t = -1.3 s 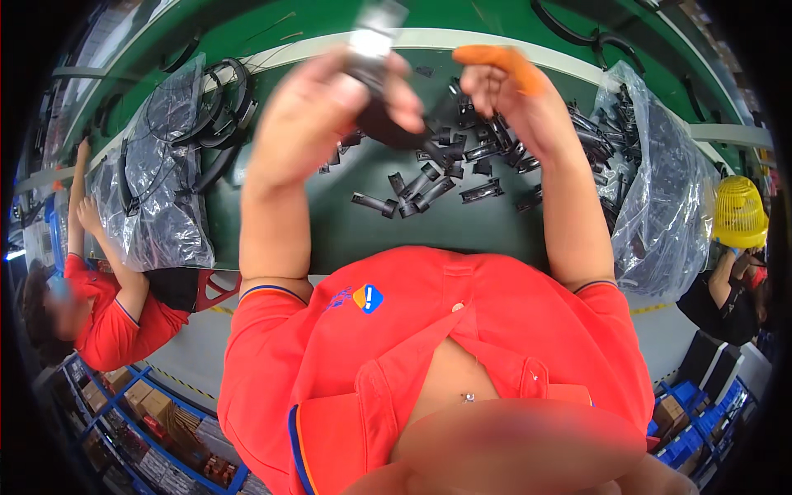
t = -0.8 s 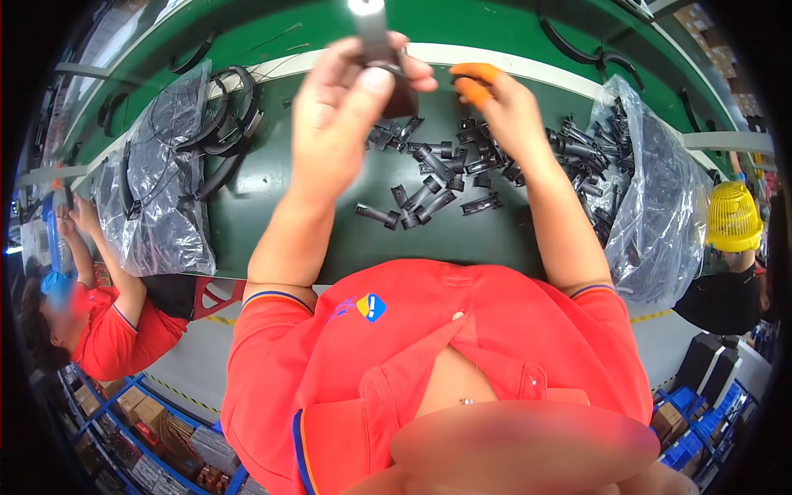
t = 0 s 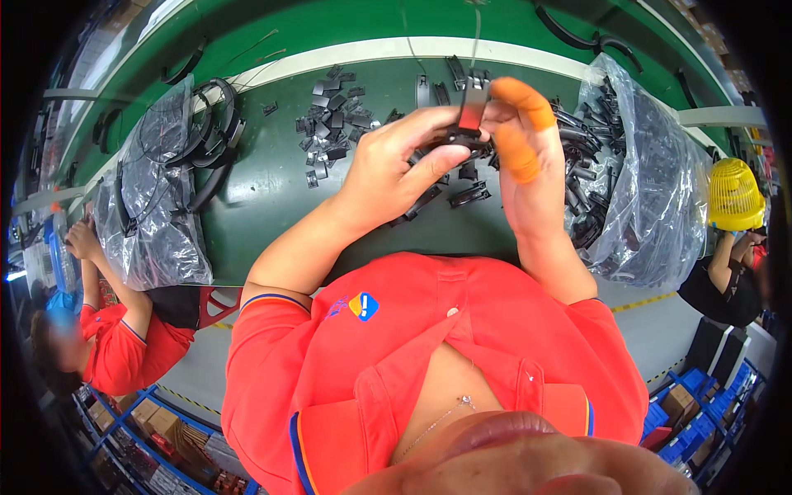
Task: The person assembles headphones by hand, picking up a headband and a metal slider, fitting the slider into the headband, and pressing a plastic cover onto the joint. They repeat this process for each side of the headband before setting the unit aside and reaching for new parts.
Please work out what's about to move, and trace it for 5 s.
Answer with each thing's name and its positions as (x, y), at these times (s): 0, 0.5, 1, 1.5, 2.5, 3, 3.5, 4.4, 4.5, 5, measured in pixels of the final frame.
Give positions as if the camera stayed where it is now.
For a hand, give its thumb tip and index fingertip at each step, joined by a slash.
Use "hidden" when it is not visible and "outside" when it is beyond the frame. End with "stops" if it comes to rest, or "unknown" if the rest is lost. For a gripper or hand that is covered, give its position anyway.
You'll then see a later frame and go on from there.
black headband with metal slider: (455, 136) (456, 145) (457, 151) (462, 158) (484, 181) (498, 157) (394, 23) (432, 12) stops
black headband with metal slider: hidden hidden hidden hidden hidden hidden hidden (197, 150) (182, 143) (252, 68)
small black plastic cover: (485, 136) (483, 117) (483, 123) (491, 127) (517, 152) (523, 125) hidden hidden hidden hidden
small black plastic cover: hidden hidden hidden hidden hidden hidden hidden (483, 98) (501, 110) (554, 141)
left hand: (465, 152)/(463, 115) (468, 164)/(475, 137) (468, 166)/(477, 147) (462, 154)/(484, 146) (524, 200)/(510, 184) (502, 179)/(498, 179) (415, 34)/(414, 23) (184, 162)/(179, 149) (171, 158)/(167, 145) (211, 39)/outside
right hand: (488, 132)/(481, 114) (471, 140)/(469, 112) (470, 147)/(472, 121) (458, 172)/(462, 123) (480, 187)/(477, 160) (531, 157)/(495, 133) (489, 62)/(489, 48) (466, 107)/(468, 89) (481, 121)/(485, 102) (582, 135)/(574, 109)

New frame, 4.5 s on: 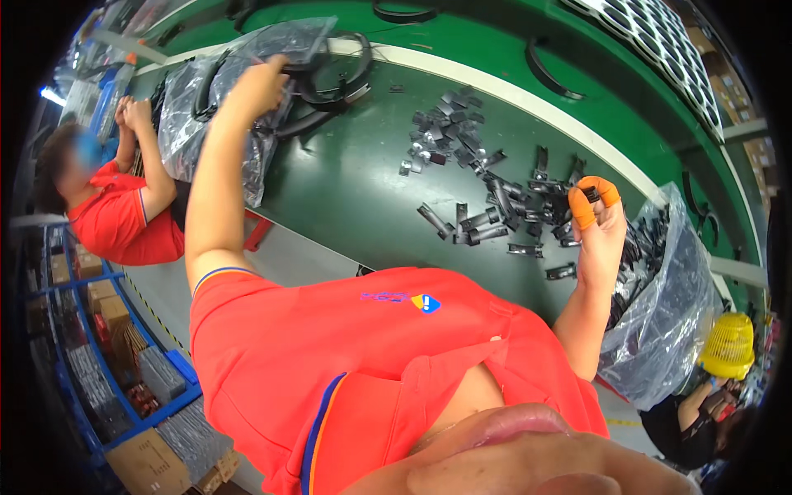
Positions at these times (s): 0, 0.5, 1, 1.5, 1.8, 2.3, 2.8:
black headband with metal slider: (303, 69) (470, 56) (521, 182) (547, 200) (543, 211) (540, 220) (535, 221)
small black plastic cover: (590, 194) (621, 234) (596, 261) (592, 205) (588, 197) (593, 207) (587, 211)
left hand: (286, 75)/(288, 62) (459, 12)/outside (553, 158)/(560, 106) (568, 161)/(576, 175) (569, 165)/(577, 176) (570, 176)/(574, 191) (570, 184)/(572, 193)
right hand: (573, 195)/(581, 182) (642, 239)/(645, 218) (623, 253)/(617, 237) (622, 209)/(604, 194) (610, 202)/(602, 189) (621, 209)/(602, 181) (614, 213)/(607, 201)

